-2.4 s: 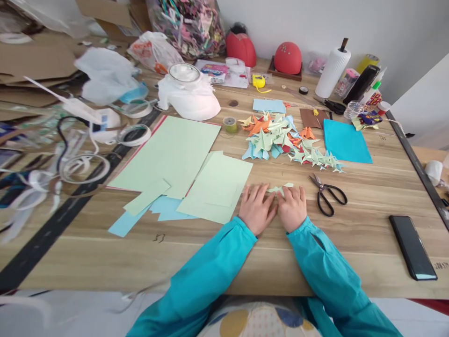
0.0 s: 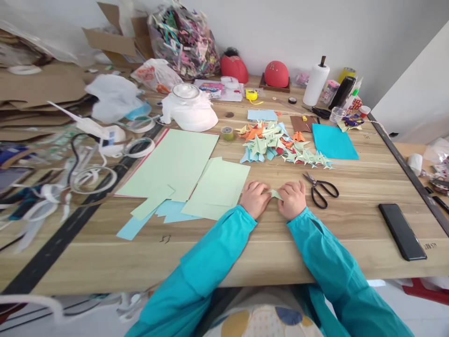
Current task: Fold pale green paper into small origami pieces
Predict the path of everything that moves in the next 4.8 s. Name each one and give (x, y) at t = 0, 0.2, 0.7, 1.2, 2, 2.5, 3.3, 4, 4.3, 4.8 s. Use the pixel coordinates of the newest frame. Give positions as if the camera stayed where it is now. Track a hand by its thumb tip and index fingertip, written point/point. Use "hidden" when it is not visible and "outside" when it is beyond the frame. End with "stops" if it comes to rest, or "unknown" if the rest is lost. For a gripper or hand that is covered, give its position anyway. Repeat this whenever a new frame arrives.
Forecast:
left hand: (272, 196)/(272, 197) (272, 196)/(272, 197) (272, 193)/(273, 197) (272, 192)/(273, 197) (270, 191)/(269, 192) (268, 190)/(267, 193) (264, 190)/(266, 193) (260, 187)/(262, 190) (265, 189)/(263, 193) (265, 189)/(265, 193)
right hand: (279, 198)/(276, 193) (275, 197)/(274, 195) (275, 195)/(275, 197) (275, 193)/(275, 195) (275, 190)/(276, 191) (274, 189)/(276, 191) (272, 189)/(276, 191) (273, 188)/(277, 191) stops

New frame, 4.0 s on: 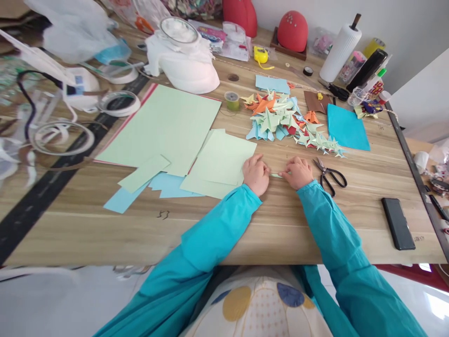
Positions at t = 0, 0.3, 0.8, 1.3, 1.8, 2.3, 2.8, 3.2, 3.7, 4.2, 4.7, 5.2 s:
pale green folded origami piece: (276, 175) (277, 175) (279, 174) (277, 183) (275, 195) (274, 194) (273, 197) (272, 198) (272, 196) (280, 180) stops
left hand: (266, 169)/(268, 172) (271, 171)/(269, 175) (273, 172)/(273, 176) (283, 175)/(283, 168) (287, 186)/(286, 185) (286, 182)/(292, 185) (289, 184)/(290, 187) (290, 185)/(290, 188) (287, 184)/(289, 190) (275, 185)/(280, 183) stops
right hand: (280, 172)/(283, 175) (282, 172)/(283, 175) (283, 171)/(284, 175) (281, 175)/(275, 177) (287, 177)/(287, 175) (288, 180)/(289, 179) (288, 180)/(289, 182) (288, 181)/(289, 184) (285, 183)/(285, 182) (282, 183)/(277, 182) stops

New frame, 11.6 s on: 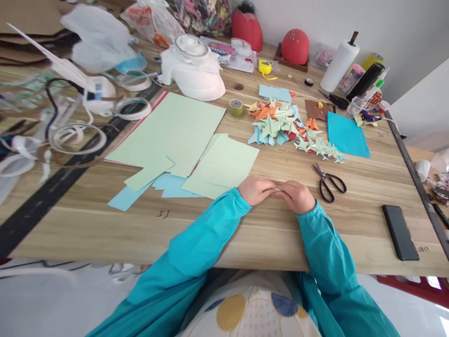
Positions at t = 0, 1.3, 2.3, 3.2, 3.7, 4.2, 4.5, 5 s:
left hand: (278, 190)/(278, 191) (279, 195)/(276, 196) (279, 184)/(279, 191) (283, 187)/(278, 192) (284, 193)/(278, 191) (283, 192)/(279, 188) (277, 194)/(283, 184) (282, 189)/(280, 189)
right hand: (276, 193)/(275, 191) (277, 194)/(274, 196) (283, 188)/(279, 192) (280, 189)/(281, 198) (277, 190)/(277, 196) (279, 187)/(280, 194) (281, 187)/(283, 193) (279, 190)/(277, 196)

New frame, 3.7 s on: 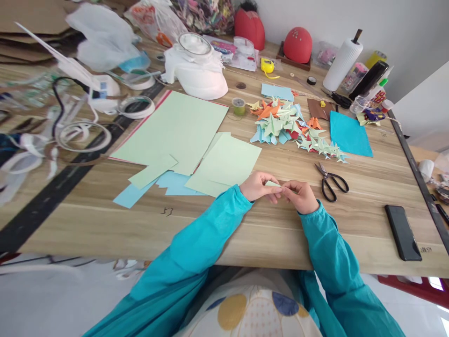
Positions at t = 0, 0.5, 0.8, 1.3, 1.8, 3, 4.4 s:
left hand: (287, 191)/(281, 190) (286, 191)/(281, 186) (280, 192)/(286, 183) (285, 187)/(282, 188) (283, 188)/(282, 187) (277, 180)/(274, 183) (281, 189)/(280, 191)
right hand: (280, 188)/(280, 194) (281, 186)/(283, 193) (283, 185)/(285, 192) (282, 189)/(280, 195) (282, 189)/(278, 192) (282, 188)/(281, 183) (280, 192)/(275, 189)

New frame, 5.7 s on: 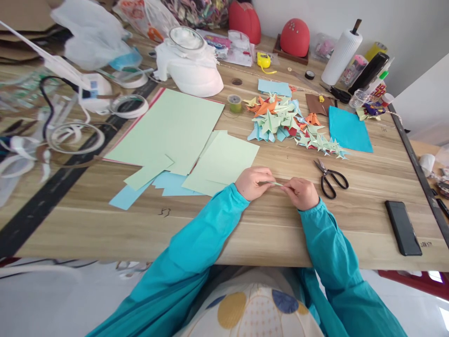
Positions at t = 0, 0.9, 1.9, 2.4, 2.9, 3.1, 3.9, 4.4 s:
pale green folded origami piece: (276, 183) (277, 187) (272, 185) (271, 188) (272, 189) (273, 187) (275, 173) (276, 175)
right hand: (281, 187)/(284, 192) (281, 189)/(281, 194) (279, 187)/(277, 191) (276, 190)/(277, 195) (278, 188)/(276, 190) (281, 186)/(279, 191) (280, 184)/(277, 172) (274, 185)/(272, 177)

